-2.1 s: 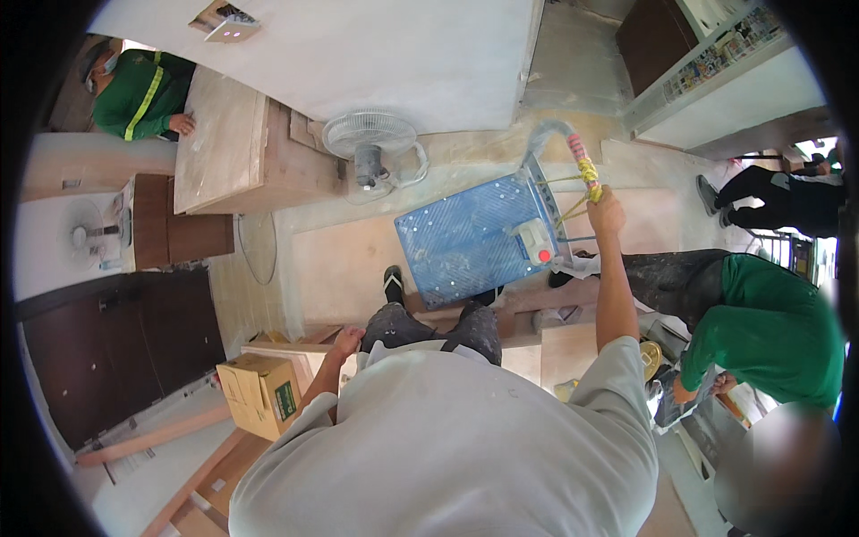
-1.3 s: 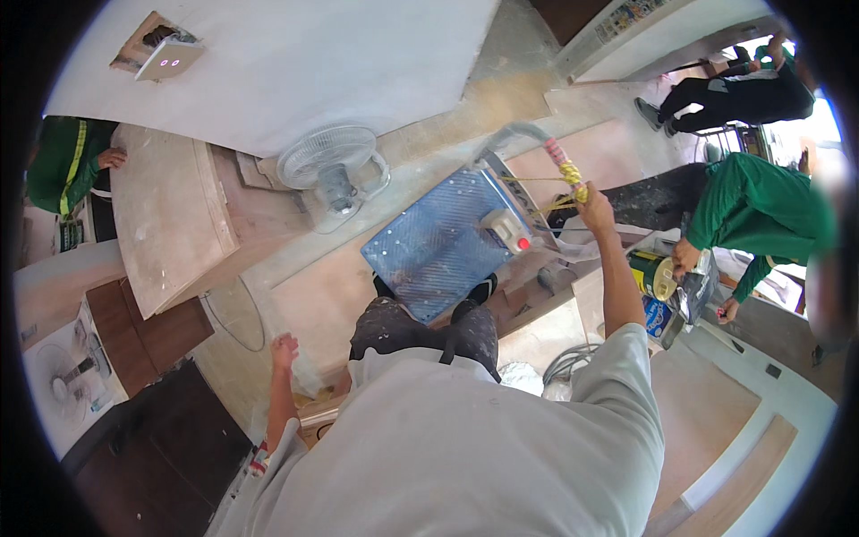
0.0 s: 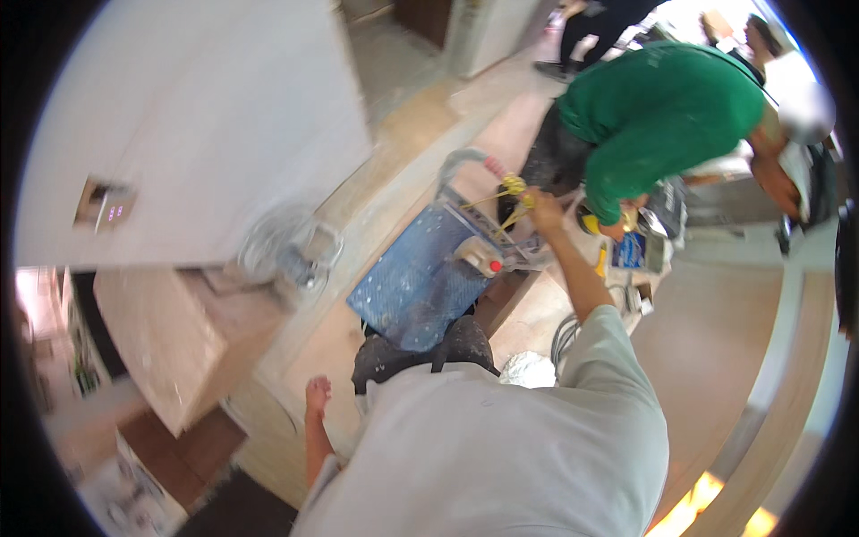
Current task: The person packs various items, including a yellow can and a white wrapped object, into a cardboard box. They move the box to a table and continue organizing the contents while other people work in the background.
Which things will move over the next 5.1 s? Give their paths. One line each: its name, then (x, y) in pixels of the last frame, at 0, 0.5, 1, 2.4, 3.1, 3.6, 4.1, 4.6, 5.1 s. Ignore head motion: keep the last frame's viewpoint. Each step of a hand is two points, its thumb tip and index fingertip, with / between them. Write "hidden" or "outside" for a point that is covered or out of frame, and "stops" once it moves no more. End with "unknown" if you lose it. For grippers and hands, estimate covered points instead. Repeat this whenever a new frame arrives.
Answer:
blue platform cart: (423, 278) (441, 282) stops
left hand: (320, 378)/(325, 377) (311, 346)/(311, 345) (320, 333)/(323, 337) (314, 342)/(312, 338) (341, 222)/(340, 226) (342, 281)/(342, 278) (351, 277)/(349, 275) (342, 290)/(349, 282) (344, 287)/(343, 285)
right hand: (531, 211)/(531, 192) (468, 368)/(474, 367) (454, 395)/(458, 396) (443, 396)/(439, 400) (390, 385)/(387, 387) (397, 382)/(391, 386) (405, 391)/(399, 394) (400, 396)/(392, 399) (400, 397)/(394, 400)

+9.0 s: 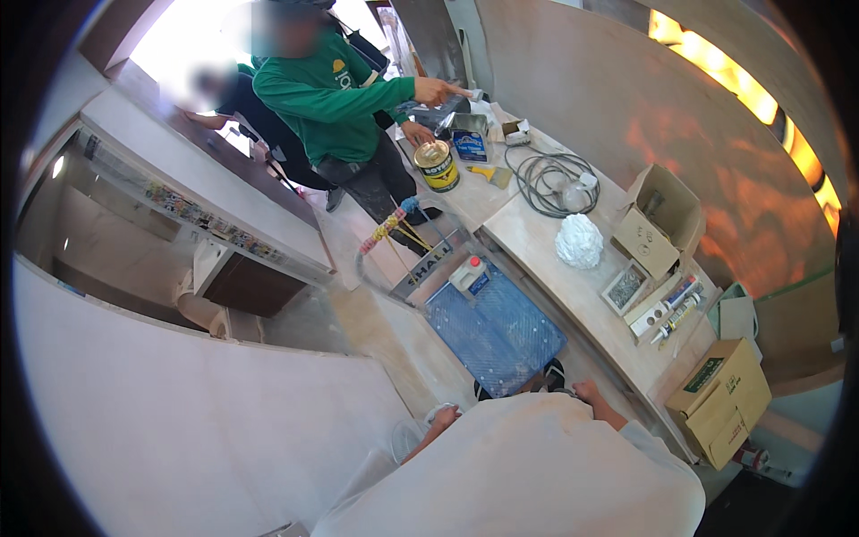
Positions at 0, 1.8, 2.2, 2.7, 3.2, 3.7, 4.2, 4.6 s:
open cardboard box: (660, 222) (660, 222) (661, 216) (677, 188) stops
large green and yellow can: (436, 166) (436, 166) (436, 166) (436, 166) (436, 166) (506, 153) (551, 159) (642, 203)
dark gray tube: (652, 204) (652, 204) (652, 204) (645, 210) (666, 187) (599, 140) (672, 150) (705, 194)
left hand: (461, 415)/(459, 409) (456, 406)/(454, 410) (496, 398)/(496, 403) (510, 404)/(507, 410) (501, 280)/(508, 285) (519, 116)/(525, 130) (592, 122)/(603, 129) (648, 158)/(655, 163)
right hand: (572, 384)/(575, 391) (673, 243)/(682, 252) (675, 250)/(681, 251) (645, 202)/(654, 210) (668, 171)/(670, 175) (598, 100)/(589, 107) (674, 121)/(657, 120) (705, 170)/(695, 173)

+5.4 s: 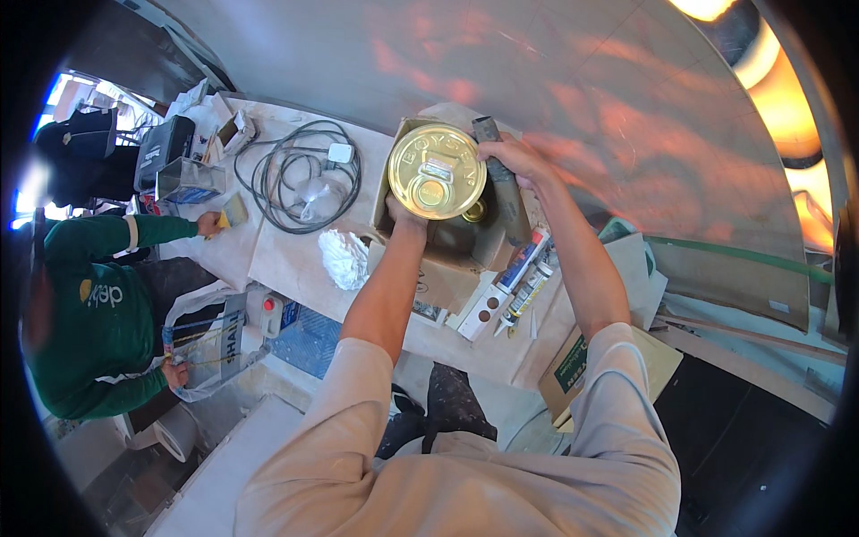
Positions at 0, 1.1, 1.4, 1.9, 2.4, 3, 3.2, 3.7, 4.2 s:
large green and yellow can: (438, 175) (450, 189) (452, 189) (451, 197) (448, 198) (444, 187) stops
dark gray tube: (503, 183) (506, 201) (518, 211) (523, 221) (519, 222) (503, 221) (504, 193) stops
left hand: (396, 178)/(414, 156) (401, 179)/(427, 182) (400, 183)/(423, 178) (403, 180)/(421, 194) (402, 181)/(421, 197) (411, 179)/(427, 185) (409, 176)/(422, 180) (345, 335)/(324, 318) (364, 445)/(365, 440)
right hand: (477, 155)/(465, 142) (475, 166)/(484, 164) (483, 185)/(491, 185) (490, 189)/(493, 182) (493, 186)/(491, 177) (480, 185)/(478, 176) (499, 155)/(505, 133) (522, 185)/(542, 164) (486, 394)/(488, 393)

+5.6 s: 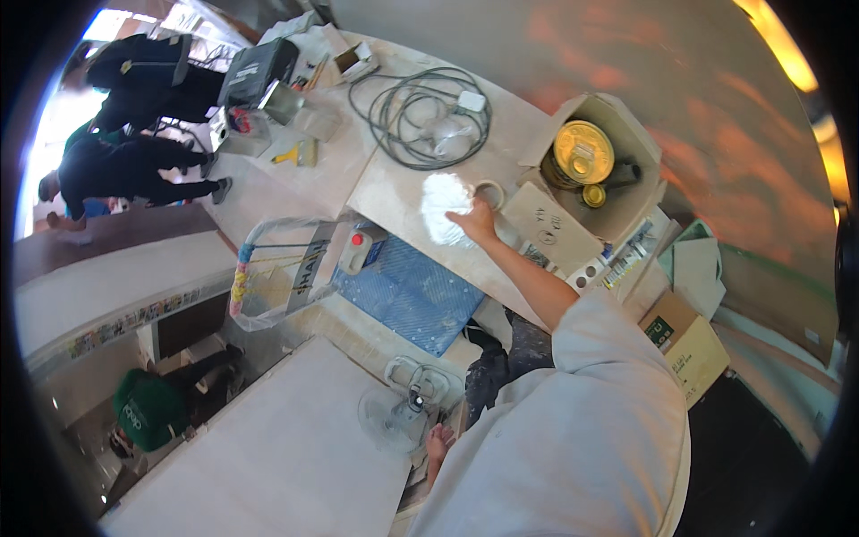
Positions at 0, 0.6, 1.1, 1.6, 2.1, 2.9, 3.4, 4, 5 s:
white wrapped bundle: (447, 208) (585, 144) (581, 153) stops
masking tape roll: (489, 195) (489, 195) (489, 195) (447, 217) (641, 121) (609, 163) (609, 163) (593, 126) (380, 267)
left hand: (436, 424)/(441, 425) (422, 393)/(426, 395) (445, 433)/(447, 432) (455, 432)/(451, 432) (411, 372)/(415, 371) (452, 420)/(448, 414) (378, 393)/(382, 389) (434, 366)/(433, 367) (552, 222)/(546, 216)
right hand: (450, 217)/(463, 202) (602, 159)/(626, 162) (474, 234)/(477, 226) (450, 236)/(451, 230) (621, 149)/(621, 142) (596, 212)/(613, 194) (602, 201)/(608, 192) (587, 147)/(590, 136) (621, 137)/(623, 123)

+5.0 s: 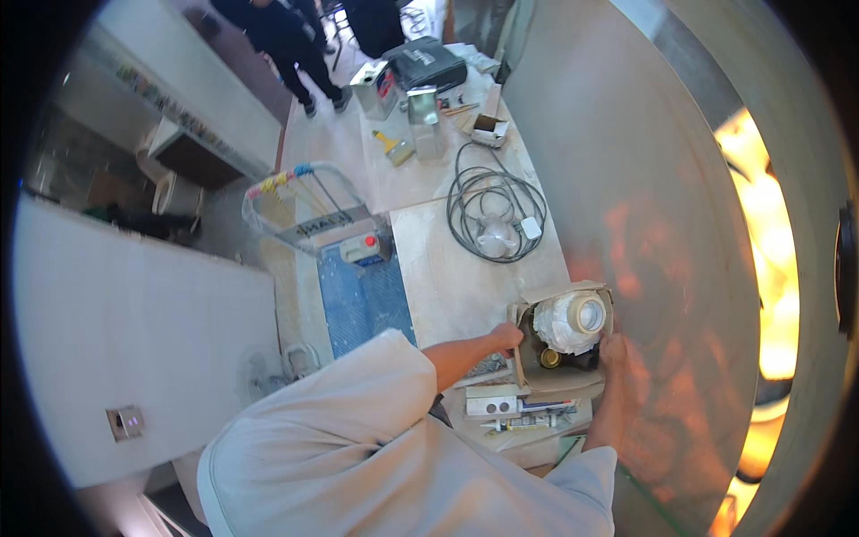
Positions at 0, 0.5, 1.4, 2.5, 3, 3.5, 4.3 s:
open cardboard box: (561, 342) (494, 357) (351, 321) (366, 296) stops
left hand: (510, 350)/(509, 343) (442, 355)/(441, 365) (319, 321)/(319, 328) (339, 307)/(336, 308) (329, 398)/(332, 401) (308, 412)/(316, 418) (268, 340)/(276, 349)
right hand: (605, 333)/(615, 325) (543, 335)/(556, 345) (385, 309)/(397, 316) (399, 298)/(412, 286) (395, 371)/(406, 366) (415, 364)/(422, 366) (389, 335)/(388, 337)

